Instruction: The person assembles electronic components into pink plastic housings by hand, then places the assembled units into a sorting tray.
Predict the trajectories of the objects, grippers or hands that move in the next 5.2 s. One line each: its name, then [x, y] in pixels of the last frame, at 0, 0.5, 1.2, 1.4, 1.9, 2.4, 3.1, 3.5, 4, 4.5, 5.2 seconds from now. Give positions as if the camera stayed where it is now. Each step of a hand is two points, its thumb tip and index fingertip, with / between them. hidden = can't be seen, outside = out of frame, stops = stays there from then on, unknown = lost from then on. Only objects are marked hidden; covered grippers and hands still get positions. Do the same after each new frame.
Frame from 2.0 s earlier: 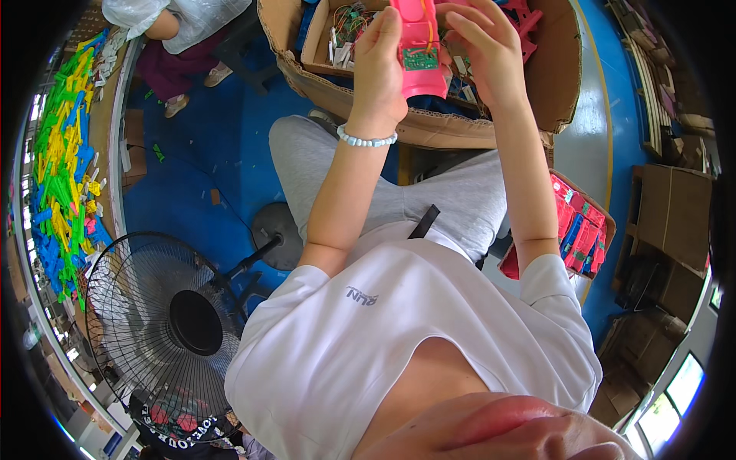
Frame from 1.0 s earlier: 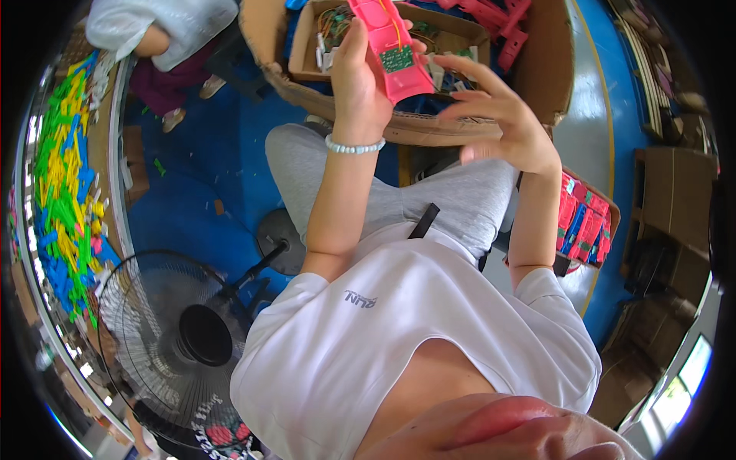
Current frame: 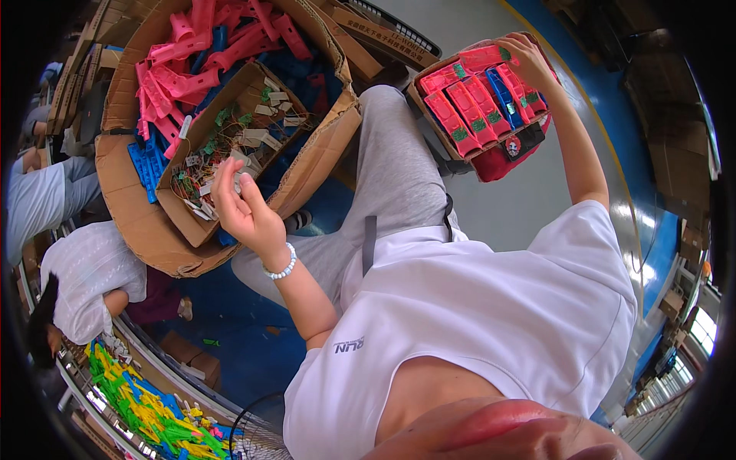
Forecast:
pink plastic housing with circuit board: [543, 66] [526, 51] [538, 63] [542, 72] [544, 71] [544, 71] [542, 57] [542, 49] hidden hidden hidden
cardboard tray of pink and blue assembled units: [481, 99] [481, 99] [481, 99] [481, 99] [481, 99] [496, 101] [517, 96] [534, 112] outside hidden [130, 17]
left hand: [242, 175]/[232, 160] [258, 177]/[252, 163] [261, 173]/[252, 162] [263, 171]/[254, 161] [269, 169]/[264, 159] [283, 171]/[280, 162] [268, 168]/[271, 158] [266, 170]/[262, 154] [217, 211]/[206, 203] [218, 216]/[209, 210] [221, 215]/[210, 208]
right hand: [511, 59]/[499, 39] [522, 48]/[516, 34] [556, 70]/[552, 68] [557, 75]/[553, 69] [545, 141]/[541, 140] [464, 154]/[467, 144] [482, 151]/[488, 142] [508, 176]/[511, 159] [563, 82]/[542, 45] outside outside

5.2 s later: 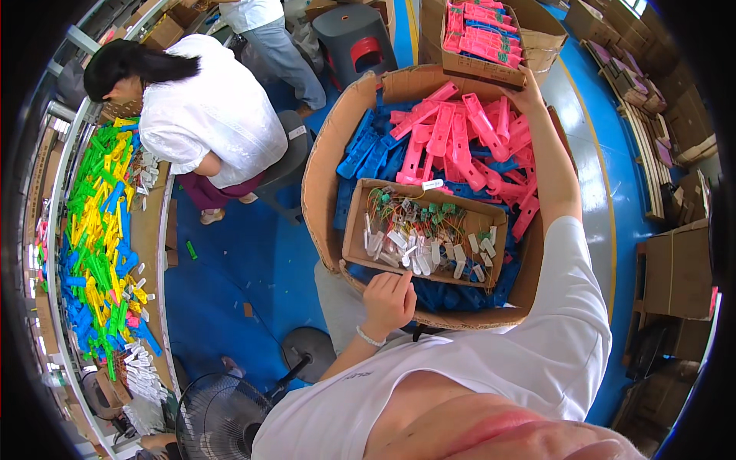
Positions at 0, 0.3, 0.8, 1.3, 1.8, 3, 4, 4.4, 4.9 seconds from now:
cardboard tray of pink and blue assembled units: [483, 40] [494, 53] hidden hidden hidden hidden hidden hidden hidden
pink plastic housing: [483, 127] [483, 127] [479, 120] [424, 253] [388, 249] [444, 235] [447, 251] [440, 224] [461, 229]
green circuit board with wires and white tab: hidden hidden hidden hidden [458, 204] [463, 198] [472, 205] [452, 218] [450, 204]
left hand: [411, 285]/[410, 273] [412, 282]/[414, 271] [414, 279]/[414, 269] [407, 194]/[431, 189] [369, 198]/[397, 198] [455, 203]/[453, 182] [427, 191]/[446, 185] [411, 180]/[415, 163] [441, 188]/[443, 171]
right hand: [520, 67]/[511, 67] [527, 66]/[522, 65] [476, 125]/[485, 112] [458, 237]/[453, 230] [457, 206]/[462, 196] [477, 192]/[468, 179] [480, 201]/[476, 195] [467, 209]/[463, 204] [457, 201]/[456, 196]

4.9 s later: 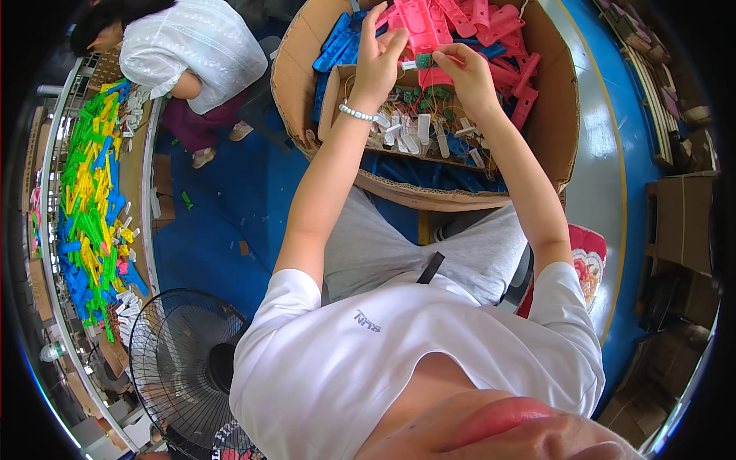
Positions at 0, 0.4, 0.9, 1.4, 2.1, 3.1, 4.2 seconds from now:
pink plastic housing: [423, 40] [430, 38] [433, 41] [434, 45] [434, 43] [440, 45] [404, 47]
green circuit board with wires and white tab: [424, 61] [431, 56] [432, 59] [432, 61] [434, 59] [436, 66] [404, 56]
left hand: [406, 32]/[406, 19] [422, 48]/[423, 29] [425, 50]/[426, 31] [427, 53]/[428, 35] [427, 48]/[428, 31] [430, 55]/[437, 35] [402, 43]/[404, 23]
right hand: [431, 55]/[431, 53] [441, 50]/[442, 48] [442, 54]/[444, 51] [443, 56]/[447, 52] [446, 53]/[447, 49] [439, 60]/[446, 50] [647, 222]/[656, 224]

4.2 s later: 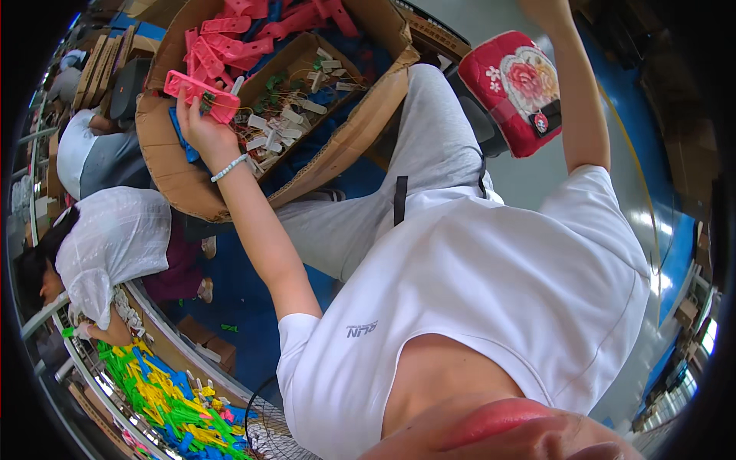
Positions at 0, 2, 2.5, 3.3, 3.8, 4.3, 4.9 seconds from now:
pink plastic housing: [201, 97] [397, 53] [337, 70] [368, 93] [359, 102] [354, 101] [347, 111]
green circuit board with wires and white tab: [208, 101] [398, 44] [354, 71] [387, 125] [374, 135] [372, 132] [359, 141]
left hand: [195, 98]/[184, 85] [387, 29]/[339, 1] [359, 63]/[295, 41] [375, 98]/[362, 65] [340, 107]/[356, 73] [368, 109]/[343, 73] [364, 123]/[340, 84]
right hand: outside [430, 116]/[418, 93] [402, 81]/[397, 66] [372, 49]/[360, 41] [373, 40]/[341, 19] [349, 68]/[335, 52] [353, 82]/[342, 68]

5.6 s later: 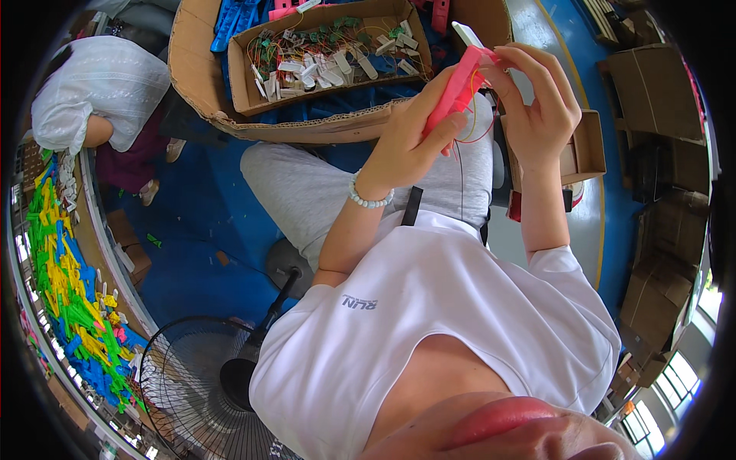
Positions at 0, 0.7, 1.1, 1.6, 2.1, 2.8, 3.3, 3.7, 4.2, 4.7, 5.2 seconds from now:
pink plastic housing: [458, 94] [439, 97] [428, 101] [416, 82] [438, 66] [445, 69] [445, 92] [422, 111] [402, 106] [448, 102] [558, 142]
green circuit board with wires and white tab: [453, 129] [442, 137] [430, 142] [431, 126] [459, 107] [469, 109] [451, 134] [417, 154] [401, 146] [440, 130] [556, 156]
left hand: [463, 121]/[457, 72] [456, 120]/[447, 59] [439, 107]/[428, 54] [418, 103]/[400, 52] [442, 86]/[420, 41] [451, 93]/[426, 45] [444, 113]/[436, 67] [402, 105]/[441, 87] [389, 108]/[400, 93] [438, 127]/[415, 97] [389, 118]/[381, 78]
right hand: [481, 71]/[500, 54] [486, 91]/[497, 63] [474, 76]/[477, 47] [484, 74]/[487, 54] [491, 78]/[494, 62] [488, 73]/[499, 62] [466, 61]/[474, 43] [439, 51]/[431, 25] [405, 71]/[397, 53] [448, 100]/[442, 69] [559, 133]/[561, 124]

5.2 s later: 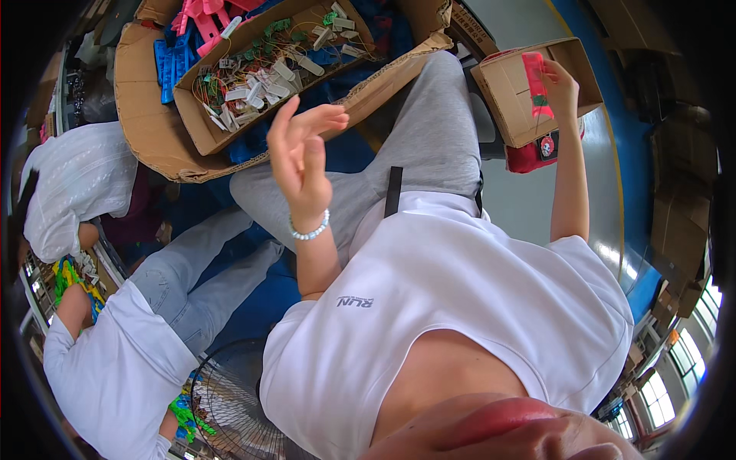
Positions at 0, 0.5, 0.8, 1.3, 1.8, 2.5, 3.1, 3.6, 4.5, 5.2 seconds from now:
pink plastic housing: [537, 86] [497, 113] [497, 113] [497, 113] [497, 113] hidden hidden hidden hidden hidden
green circuit board with wires and white tab: [539, 101] [504, 124] [504, 124] [504, 124] [504, 124] hidden hidden hidden hidden hidden
green circuit board with wires and white tab: hidden hidden [313, 43] [211, 9] [236, 2] [240, 9] [251, 14] [245, 17] outside outside
left hand: [317, 133]/[295, 93] [280, 60]/[291, 50] [306, 64]/[313, 60] outside [141, 22]/[144, 14] [137, 4]/outside [152, 43]/[150, 38] [239, 18]/[240, 12] outside outside
right hand: [540, 72]/[540, 60] [514, 88]/[511, 79] [522, 53]/[519, 43] outside outside [243, 6]/[233, 6] outside/[236, 3] [252, 7]/[244, 5] outside outside

